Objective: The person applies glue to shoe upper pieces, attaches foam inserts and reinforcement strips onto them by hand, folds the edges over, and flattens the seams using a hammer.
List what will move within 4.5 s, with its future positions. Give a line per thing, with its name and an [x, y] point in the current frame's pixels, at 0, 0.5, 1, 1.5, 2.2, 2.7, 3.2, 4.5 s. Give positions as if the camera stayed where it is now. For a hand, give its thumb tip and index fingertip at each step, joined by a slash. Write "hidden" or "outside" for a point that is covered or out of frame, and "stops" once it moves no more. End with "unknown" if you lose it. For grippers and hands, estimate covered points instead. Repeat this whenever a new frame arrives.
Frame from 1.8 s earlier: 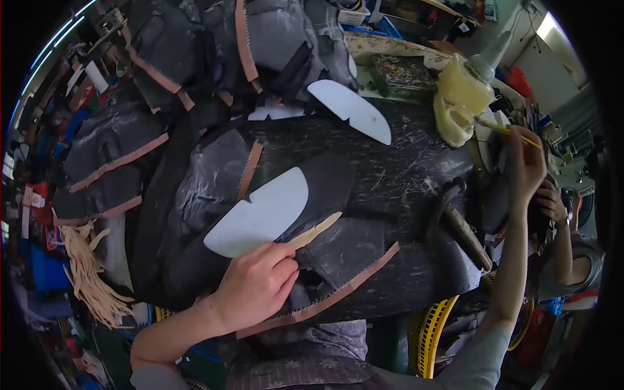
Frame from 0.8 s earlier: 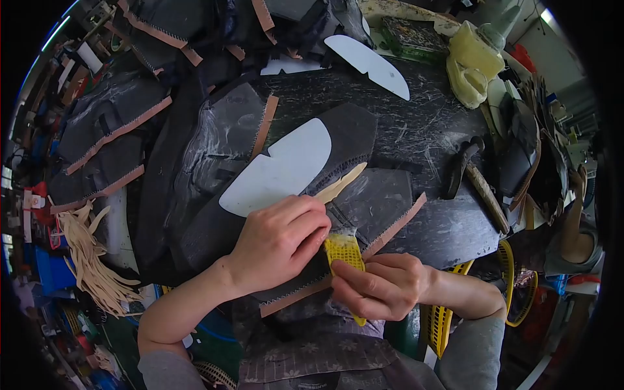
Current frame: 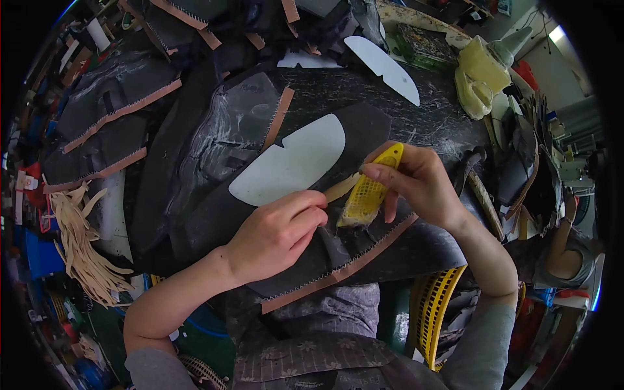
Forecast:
yellow plastic glue spreader: [370, 189] [384, 206] [365, 220] [373, 219] [369, 229] [503, 126] [351, 240] [422, 194]
black shoe upper with white insert and beige strip: [317, 193] [317, 196] [319, 200] [312, 204] [305, 209] [316, 200] [319, 197] [312, 205]
left hand: [312, 228]/[320, 220] [339, 247]/[342, 236] [337, 269]/[348, 260] [333, 289]/[340, 281] [323, 288]/[327, 269] [327, 280]/[330, 236] [325, 281]/[324, 245] [323, 292]/[323, 259]
right hand: [367, 170]/[364, 173] [383, 205]/[379, 195] [366, 227]/[362, 217] [379, 203]/[369, 200] [363, 221]/[366, 205] [526, 129]/[518, 114] [359, 276]/[363, 251] [453, 154]/[429, 157]

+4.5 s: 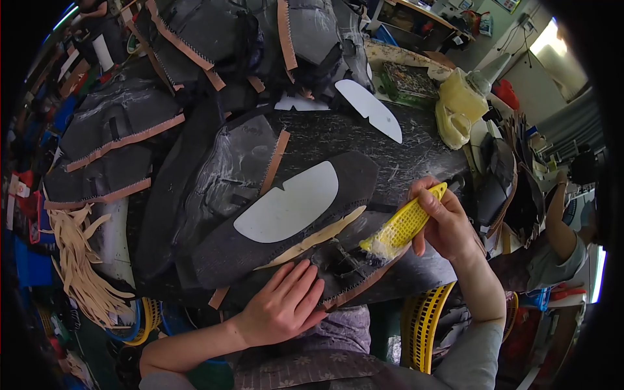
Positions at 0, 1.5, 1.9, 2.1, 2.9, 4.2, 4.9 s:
yellow plastic glue spreader: [403, 224] [478, 125] stops
black shoe upper with white insert and beige strip: [307, 237] [306, 242] [318, 234] [324, 228] [454, 37] [406, 66] [406, 66]
black shoe upper with brown trim: [210, 180] [210, 180] [210, 180] [210, 180] [210, 180] [238, 226] [243, 219]
white notched foam insert: [371, 109] [371, 109] [371, 109] [371, 109] [371, 109] [331, 197] [261, 261]
left hand: [319, 313]/[319, 284] [280, 281]/[275, 267] [313, 272]/[319, 262] [308, 271]/[319, 262] [181, 226]/[196, 219] [247, 304]/[267, 271] [227, 284]/[228, 264]
right hand: [428, 189]/[408, 193] [355, 298]/[344, 277] [367, 283]/[355, 277] [370, 281]/[355, 277] [525, 54]/[532, 42] [349, 250]/[368, 149] [297, 254]/[285, 225]

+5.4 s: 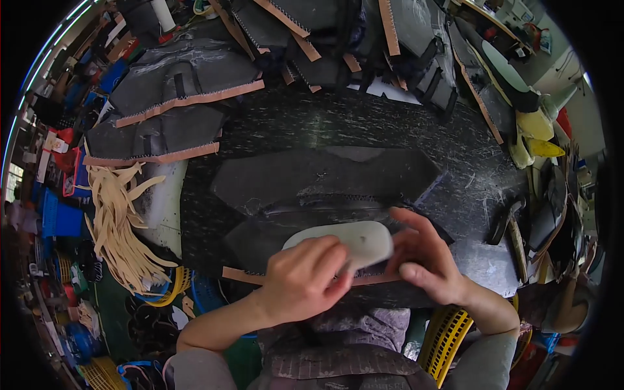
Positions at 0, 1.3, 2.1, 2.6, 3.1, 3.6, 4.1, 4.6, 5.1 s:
black shoe upper with brown trim: [327, 203] [337, 211] [340, 225] [340, 225] [340, 225] [340, 225] [340, 225] [343, 232] [336, 240]
white notched foam insert: [343, 244] hidden [354, 285] stops
beige reinforcement strip: hidden hidden hidden [49, 175] [217, 336] [366, 279] [372, 246] [364, 248] [341, 250]
left hand: [349, 268]/[345, 250] [353, 289]/[349, 281] [102, 249]/[93, 240] [124, 219]/[108, 203] [220, 334]/[224, 260] [350, 296]/[355, 281] [354, 258]/[356, 249] [349, 256]/[355, 246] [317, 270]/[319, 258]
right hand: [392, 274]/[387, 225] [361, 248]/[359, 241] [185, 230]/[170, 225] [49, 158]/[49, 153] [267, 330]/[239, 318] [425, 272]/[425, 259] [409, 246]/[417, 241] [409, 261]/[387, 250] [388, 268]/[368, 251]

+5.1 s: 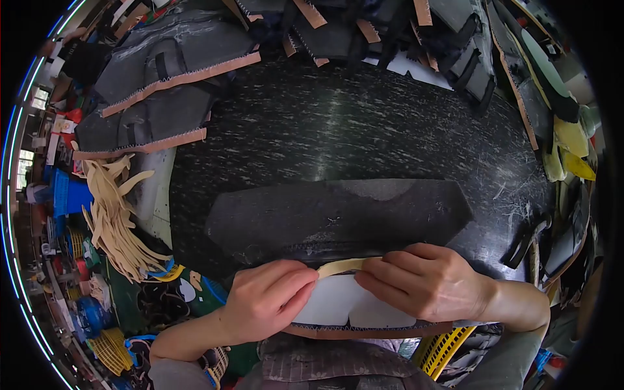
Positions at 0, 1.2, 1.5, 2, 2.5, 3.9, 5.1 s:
black shoe upper with brown trim: [336, 249] [337, 245] [343, 257] [373, 285] [337, 302] [292, 301] [591, 254]
white notched foam insert: [349, 302] [328, 299] [327, 297] [354, 315] hidden hidden hidden
beige reinforcement strip: [338, 266] [331, 263] [406, 263] hidden hidden hidden hidden
left hand: [310, 285]/[311, 275] [239, 232]/[234, 189] [393, 252]/[367, 235] [372, 304]/[385, 281] [300, 313]/[299, 287] [259, 299]/[275, 281] [415, 306]/[412, 308]
right hand: [391, 292]/[370, 271] [358, 331]/[338, 283] [352, 341]/[341, 288] [397, 314]/[409, 276] [358, 351]/[354, 269] [339, 324]/[307, 302] [586, 253]/[592, 238]

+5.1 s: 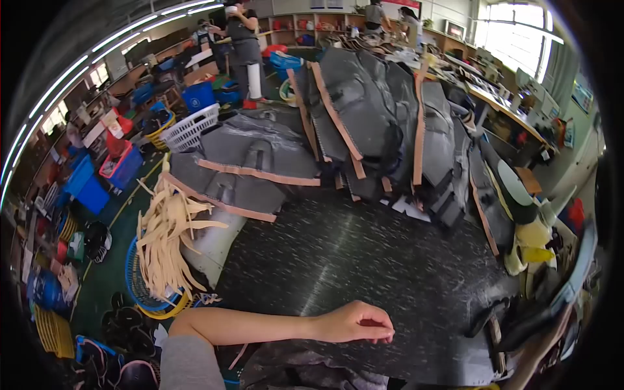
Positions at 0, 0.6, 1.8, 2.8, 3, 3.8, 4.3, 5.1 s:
hammer with wooden handle: [494, 331] [497, 322] [318, 179] [416, 346] [406, 364] [429, 353] [414, 351] [397, 364]
folded black shoe upper with brown trim: [258, 148] [273, 163] [246, 121] [346, 353] [345, 354] [340, 353] [339, 352] [331, 362]
left hand: [390, 331]/[388, 339] [266, 151]/[266, 139] [200, 106]/[202, 93] [346, 333]/[365, 333] [370, 332]/[383, 325] [371, 331]/[377, 331] [367, 330]/[376, 320] [355, 342]/[362, 336]
right hand: [545, 309]/[552, 297] [499, 333]/[510, 316] [308, 191]/[318, 178] [409, 347]/[409, 326] [403, 359]/[402, 335] [411, 350]/[413, 321] [403, 348]/[402, 320] [396, 351]/[390, 324]

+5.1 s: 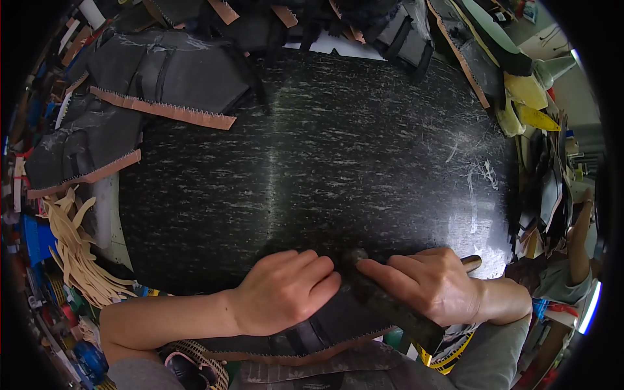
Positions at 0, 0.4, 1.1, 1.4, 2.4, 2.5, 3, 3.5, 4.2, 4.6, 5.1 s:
hammer with wooden handle: [395, 302] [389, 302] [430, 262] [402, 277] [381, 294] [367, 296] [355, 295] [351, 299] [369, 267] [341, 280] [322, 279]
folded black shoe upper with brown trim: [302, 322] [300, 325] [325, 293] [316, 299] [299, 309] [298, 309] [290, 310] [285, 310] [291, 301] [292, 299] [284, 301]
left hand: [324, 286]/[329, 278] [307, 295]/[321, 285] [319, 264]/[329, 250] [314, 269]/[327, 254] [293, 281]/[295, 265] [291, 282]/[294, 269] [278, 284]/[275, 269] [265, 292]/[267, 276] [262, 285]/[264, 280] [266, 272]/[269, 258] [250, 270]/[253, 260]
right hand: [389, 294]/[368, 259] [381, 289]/[360, 260] [401, 262]/[388, 220] [391, 266]/[374, 229] [364, 279]/[338, 249] [359, 280]/[331, 251] [342, 286]/[315, 253] [330, 290]/[294, 254] [329, 275]/[305, 232] [324, 267]/[303, 237] [312, 263]/[282, 233]

